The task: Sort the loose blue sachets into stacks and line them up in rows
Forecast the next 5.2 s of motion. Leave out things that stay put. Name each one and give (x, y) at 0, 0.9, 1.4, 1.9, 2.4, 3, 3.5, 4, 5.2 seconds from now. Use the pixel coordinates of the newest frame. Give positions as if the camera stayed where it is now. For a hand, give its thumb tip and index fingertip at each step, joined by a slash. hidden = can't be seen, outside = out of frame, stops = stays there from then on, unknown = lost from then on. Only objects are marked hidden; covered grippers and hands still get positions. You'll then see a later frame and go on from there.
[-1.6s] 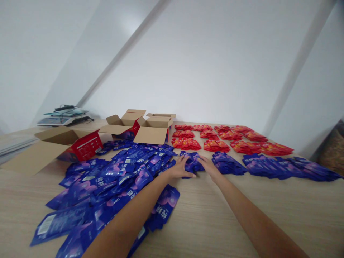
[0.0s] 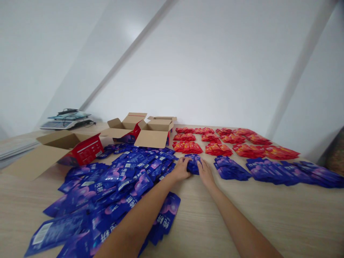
left hand: (190, 176)/(192, 160) (185, 175)/(189, 158) (184, 173)/(188, 159) (185, 174)/(188, 159) (177, 166)/(182, 155) (177, 160)/(175, 154) (169, 168)/(168, 161) (161, 169)/(162, 161) (172, 201)/(178, 196)
right hand: (198, 162)/(199, 159) (198, 162)/(198, 159) (199, 163)/(198, 159) (199, 163)/(198, 159) (200, 162)/(199, 159) (203, 163)/(202, 160) (179, 191)/(178, 177) (140, 232)/(147, 198) (193, 198)/(185, 191)

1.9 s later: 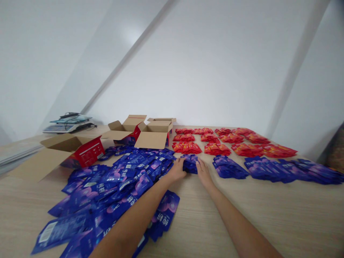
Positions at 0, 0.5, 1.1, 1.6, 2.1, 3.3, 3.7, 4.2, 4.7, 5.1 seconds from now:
bunch of blue sachets: hidden hidden hidden hidden hidden (181, 203) (180, 241) (195, 223) (198, 244) (202, 224)
left hand: (184, 174)/(187, 159) (176, 166)/(181, 155) (176, 160)/(175, 155) (168, 168)/(168, 161) (161, 170)/(162, 161) (171, 199)/(177, 195) (175, 211)/(177, 208) (193, 204)/(191, 202) (188, 205)/(185, 222) (178, 195)/(181, 201)
right hand: (198, 162)/(198, 159) (199, 162)/(198, 159) (202, 163)/(201, 160) (178, 190)/(177, 176) (141, 229)/(147, 197) (191, 196)/(184, 189) (183, 250)/(178, 225) (192, 212)/(195, 208) (189, 214)/(190, 222) (201, 198)/(199, 207)

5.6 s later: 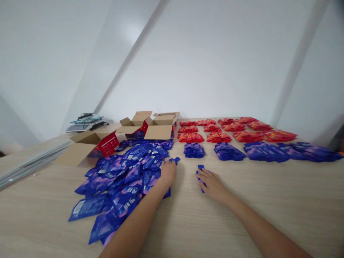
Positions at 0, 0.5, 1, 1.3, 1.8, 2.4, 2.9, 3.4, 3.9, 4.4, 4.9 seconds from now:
bunch of blue sachets: (203, 179) (206, 178) (198, 178) (208, 187) (211, 187) (209, 186) (211, 186) (214, 185) (208, 188) stops
left hand: (174, 167)/(176, 165) (184, 167)/(184, 167) (197, 167)/(196, 165) (205, 176)/(205, 170) (206, 175)/(208, 177) (172, 158)/(172, 153) (197, 192)/(194, 178) (196, 174)/(194, 171) (210, 179)/(211, 175) (212, 185)/(212, 185) (165, 161)/(164, 157)
right hand: (199, 181)/(195, 176) (205, 177)/(204, 165) (199, 174)/(199, 170) (204, 168)/(202, 171) (209, 165)/(207, 169) (210, 166)/(208, 168) (210, 167)/(208, 168) (212, 164)/(209, 165) (206, 167)/(205, 169) (208, 167)/(206, 170) (208, 167)/(207, 170)

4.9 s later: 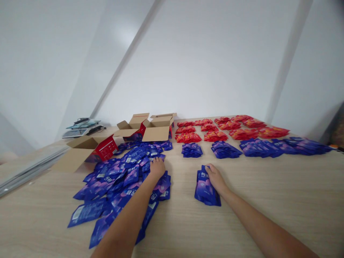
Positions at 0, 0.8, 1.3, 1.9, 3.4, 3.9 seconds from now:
bunch of blue sachets: (206, 188) (206, 186) (207, 187) (207, 182) (198, 171) (198, 172)
blue sachet: hidden hidden (184, 172) (195, 173) hidden hidden
left hand: (163, 163)/(162, 159) (171, 165)/(171, 158) (185, 185)/(194, 171) (198, 171)/(200, 172) (198, 174)/(193, 163) (199, 186)/(195, 168)
right hand: (205, 166)/(204, 170) (205, 166)/(204, 169) (206, 166)/(204, 169) (210, 162)/(207, 165) (197, 171)/(196, 162) (196, 178)/(200, 162)

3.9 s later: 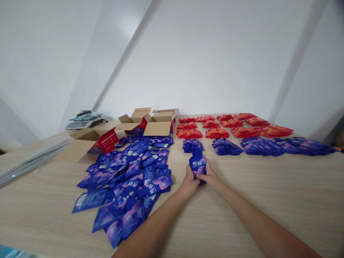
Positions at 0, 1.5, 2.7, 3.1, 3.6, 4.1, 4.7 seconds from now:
blue sachet: hidden (166, 163) (173, 159) (189, 166) hidden hidden hidden
left hand: (198, 181)/(195, 163) (189, 164)/(192, 166) (176, 161)/(173, 158) (192, 155)/(192, 156) (185, 151)/(191, 151) (188, 154)/(198, 157) (167, 157)/(167, 156)
right hand: (196, 173)/(200, 158) (200, 168)/(195, 164) (200, 165)/(202, 157) (200, 168)/(198, 161) (197, 169)/(201, 155) (193, 173)/(200, 161) unknown

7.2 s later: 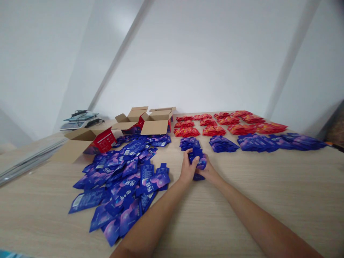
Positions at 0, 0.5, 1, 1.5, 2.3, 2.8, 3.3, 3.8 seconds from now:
left hand: (197, 156)/(192, 150) (201, 162)/(192, 152) (193, 156)/(195, 156) (194, 162)/(199, 160) (190, 163)/(190, 159) (192, 161)/(188, 156) (191, 162)/(186, 157) (183, 158)/(188, 159)
right hand: (193, 168)/(197, 153) (194, 168)/(198, 154) (200, 156)/(197, 154) (201, 155)/(199, 154) (209, 153)/(206, 153) (203, 156)/(202, 154) (204, 157)/(204, 155) (206, 157)/(207, 155)

